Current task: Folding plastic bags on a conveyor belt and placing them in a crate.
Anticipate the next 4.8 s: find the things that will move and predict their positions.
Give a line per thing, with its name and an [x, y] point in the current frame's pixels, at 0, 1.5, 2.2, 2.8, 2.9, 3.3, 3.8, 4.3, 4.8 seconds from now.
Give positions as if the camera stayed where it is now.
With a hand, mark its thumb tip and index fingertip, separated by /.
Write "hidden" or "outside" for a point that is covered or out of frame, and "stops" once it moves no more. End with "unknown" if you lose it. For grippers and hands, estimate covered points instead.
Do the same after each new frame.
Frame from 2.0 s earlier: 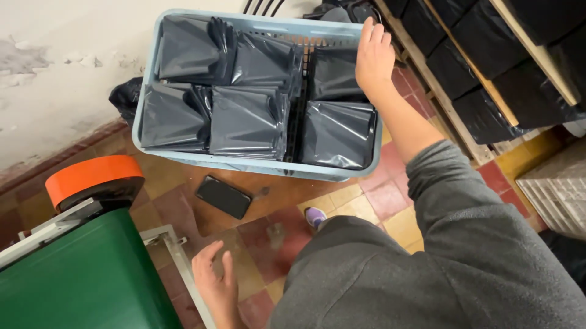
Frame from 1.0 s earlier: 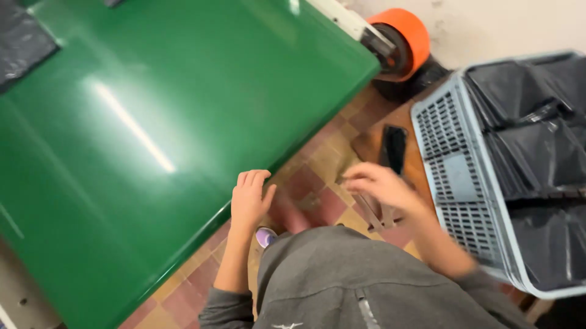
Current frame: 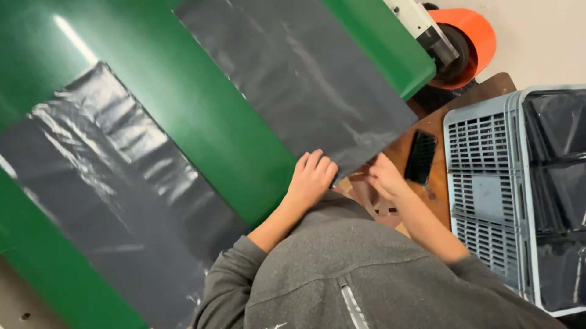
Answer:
dark gray plastic bag: [298, 78] [244, 47] [260, 72] [295, 110] [293, 106] [292, 117] [294, 120] [274, 159] [274, 159]
dark gray plastic bag: [124, 201] [124, 201] [124, 201] [124, 201] [124, 201] [124, 201] [124, 201] [108, 224] [70, 214]
left hand: [328, 173]/[330, 163] [228, 69]/[237, 66] [239, 139]/[211, 120] [280, 111]/[281, 128] [260, 94]/[268, 119] [268, 113]/[257, 122] [254, 139]/[247, 132] outside/[101, 324] [3, 313]/[19, 303]
right hand: [369, 167]/[365, 143] [272, 20]/[268, 7] [312, 96]/[307, 92] [301, 149]/[293, 142] [309, 133]/[303, 130] [310, 128]/[313, 122] [270, 142]/[262, 115] [210, 263]/[177, 266] [168, 233]/[156, 233]

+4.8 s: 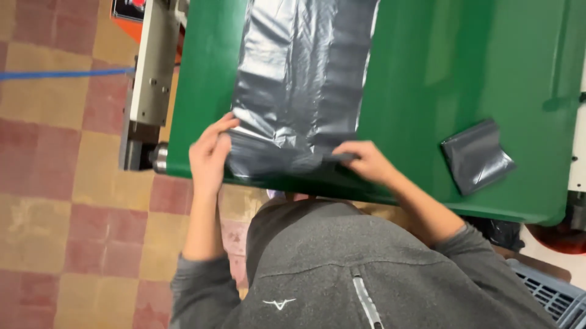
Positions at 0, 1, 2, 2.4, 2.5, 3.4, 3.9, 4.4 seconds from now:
dark gray plastic bag: [476, 157] [476, 157] [476, 157] [476, 157] [476, 157] [470, 125] [433, 138] [534, 204]
dark gray plastic bag: [302, 87] [305, 83] [307, 78] [298, 94] [303, 97] [471, 124] [434, 138] [522, 194]
left hand: [228, 133]/[234, 134] [297, 66]/[286, 44] [271, 128]/[265, 125] [269, 78]/[278, 98] [279, 86]/[271, 92] [456, 109]/[444, 106] [429, 126]/[418, 109] [511, 194]/[526, 187]
right hand: [345, 160]/[336, 153] [346, 50]/[348, 39] [310, 125]/[302, 108] [318, 124]/[314, 120] [324, 115]/[323, 115] [491, 134]/[513, 131] [451, 143]/[484, 133] [532, 204]/outside

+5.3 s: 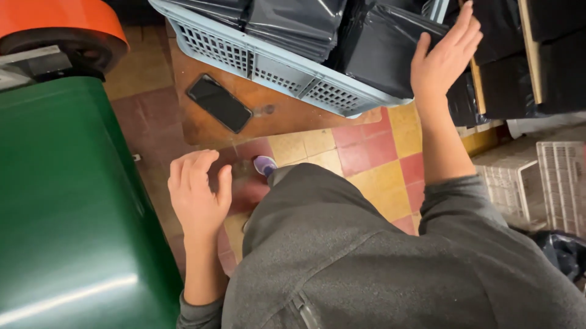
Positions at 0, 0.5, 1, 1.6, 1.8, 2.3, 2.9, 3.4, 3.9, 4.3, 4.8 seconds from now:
dark gray plastic bag: [394, 50] [353, 39] hidden hidden hidden hidden hidden hidden hidden hidden hidden
dark gray plastic bag: hidden hidden outside outside [38, 327] [41, 290] [34, 310] [28, 315] [33, 302] [69, 282] [91, 276]
left hand: [228, 164]/[214, 152] [197, 219]/[186, 214] [174, 301]/[143, 309] [152, 328]/[134, 326] outside outside outside outside [100, 318]/[99, 323] [36, 303]/[79, 293] [76, 291]/[77, 301]
right hand: [426, 40]/[459, 14] [332, 58]/[346, 6] [364, 65]/[355, 69] [205, 212]/[186, 195] [163, 205]/[122, 182] outside [3, 263]/outside [68, 266]/[53, 277] [83, 323]/[66, 324] [126, 271]/[117, 274] [114, 253]/[117, 242]

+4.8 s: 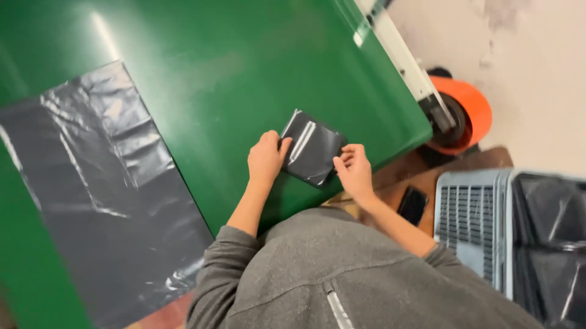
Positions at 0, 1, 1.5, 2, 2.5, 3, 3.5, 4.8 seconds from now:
dark gray plastic bag: [312, 149] [302, 188] stops
dark gray plastic bag: [101, 196] [101, 196] [142, 212] [192, 179] [188, 181] [167, 153] [132, 180] [183, 186]
left hand: [289, 139]/[275, 142] [169, 277]/[150, 260] [132, 297]/[130, 278] [138, 148]/[135, 142] [144, 141]/[140, 135] [102, 137]/[146, 137] [82, 205]/[59, 185] [160, 174]/[140, 172]
right hand: [333, 158]/[337, 155] [225, 264]/[195, 255] [223, 255]/[208, 250] [240, 144]/[240, 133] [218, 139]/[224, 123] [185, 119]/[184, 110] [183, 190]/[173, 189] [207, 195]/[205, 192]

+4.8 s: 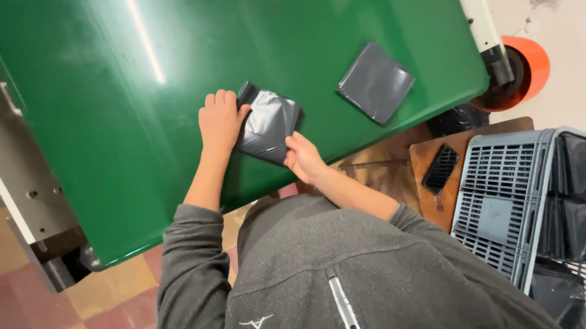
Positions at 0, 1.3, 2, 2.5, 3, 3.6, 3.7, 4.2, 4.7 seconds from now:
dark gray plastic bag: [376, 83] [443, 86] outside outside hidden hidden hidden hidden hidden
dark gray plastic bag: [268, 125] [397, 81] outside outside outside hidden hidden hidden hidden
dark gray plastic bag: hidden hidden hidden hidden [465, 24] [451, 113] [452, 109] [396, 109] [396, 96]
left hand: [249, 108]/[231, 103] [393, 63]/[385, 51] [552, 183]/[551, 162] [479, 178]/[475, 164] [446, 174]/[451, 146] [475, 213]/[478, 195] [479, 202]/[479, 183] [354, 77]/[343, 80] [367, 59]/[353, 46]
right hand: [288, 139]/[283, 136] [432, 74]/[460, 37] outside outside outside [542, 185]/[542, 175] [562, 171]/[565, 159] [448, 45]/[451, 36] [423, 30]/[429, 5]

